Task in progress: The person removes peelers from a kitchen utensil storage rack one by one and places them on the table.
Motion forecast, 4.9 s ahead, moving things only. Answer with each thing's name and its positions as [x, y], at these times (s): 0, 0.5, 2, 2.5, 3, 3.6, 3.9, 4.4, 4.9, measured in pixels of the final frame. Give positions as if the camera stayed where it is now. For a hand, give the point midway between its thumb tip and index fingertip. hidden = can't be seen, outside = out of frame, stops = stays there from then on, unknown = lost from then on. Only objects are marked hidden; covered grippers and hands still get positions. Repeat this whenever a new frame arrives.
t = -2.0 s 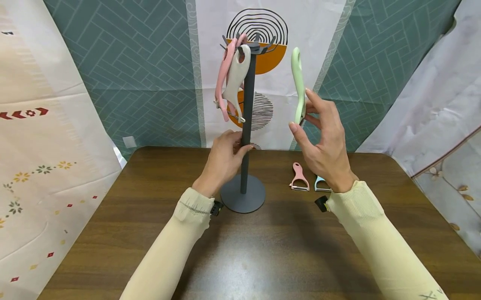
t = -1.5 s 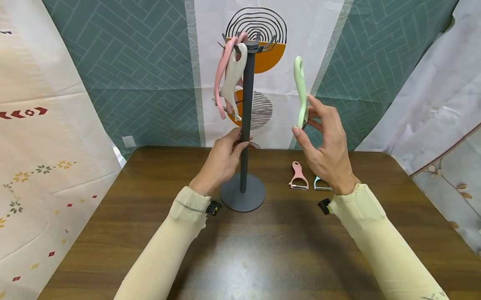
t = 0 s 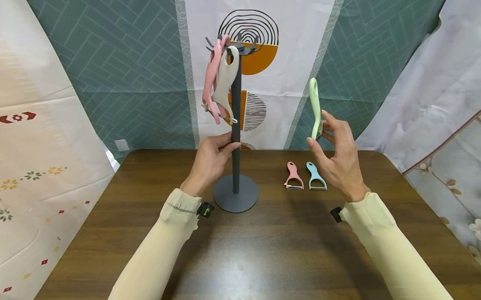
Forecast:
light green peeler: [316, 108] [318, 111] [327, 121] [329, 126] [331, 128] [333, 129] [334, 130] [335, 132] [335, 135]
pink peeler: [210, 79] [210, 81] [241, 85] [249, 84] [253, 85] stops
right hand: [314, 127] [317, 129] [325, 138] [327, 142] [329, 144] [331, 145] [332, 146] [333, 148] [334, 150]

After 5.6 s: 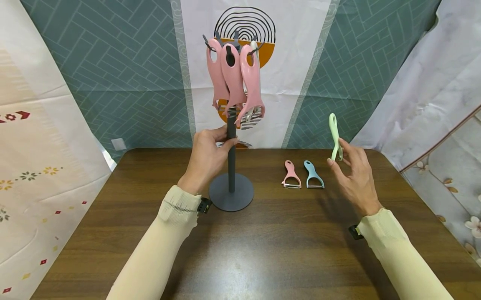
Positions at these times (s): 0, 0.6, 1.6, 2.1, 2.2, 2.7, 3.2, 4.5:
light green peeler: [335, 137] [336, 140] [337, 143] [337, 144] [337, 145] [337, 148] [338, 150] [338, 159]
right hand: [333, 151] [334, 153] [334, 155] [334, 156] [334, 156] [335, 158] [335, 160] [336, 167]

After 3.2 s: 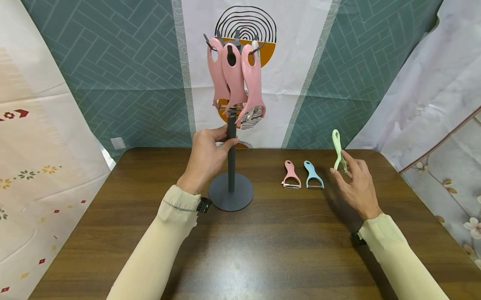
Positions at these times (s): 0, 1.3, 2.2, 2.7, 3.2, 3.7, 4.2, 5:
light green peeler: [338, 150] [339, 160] [332, 169] stops
right hand: [335, 160] [336, 167] [330, 174] [331, 176] stops

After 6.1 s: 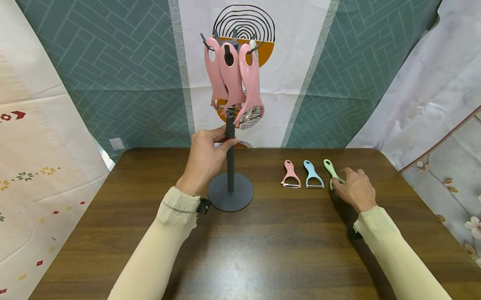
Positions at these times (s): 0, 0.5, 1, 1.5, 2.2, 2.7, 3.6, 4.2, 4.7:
right hand: [336, 175] [339, 170] [334, 167] [330, 162] [328, 157] [325, 155] [320, 152] [316, 149] [310, 147]

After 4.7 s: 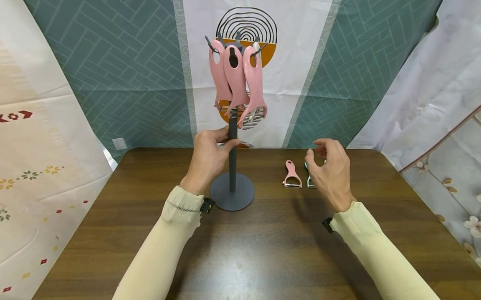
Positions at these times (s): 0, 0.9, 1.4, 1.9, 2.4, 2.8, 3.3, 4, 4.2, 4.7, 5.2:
right hand: [311, 147] [312, 144] [312, 143] [309, 141] [303, 138] [299, 135] [293, 134] [285, 129] [282, 127] [272, 121] [265, 118]

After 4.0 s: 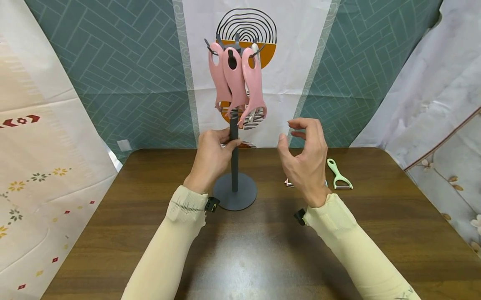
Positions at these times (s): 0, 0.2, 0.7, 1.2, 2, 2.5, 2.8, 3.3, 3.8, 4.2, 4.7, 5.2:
right hand: [285, 129] [282, 127] [271, 121] [265, 118] [247, 113] [246, 106] [245, 106] [243, 106] [242, 104] [241, 105] [243, 108] [245, 112]

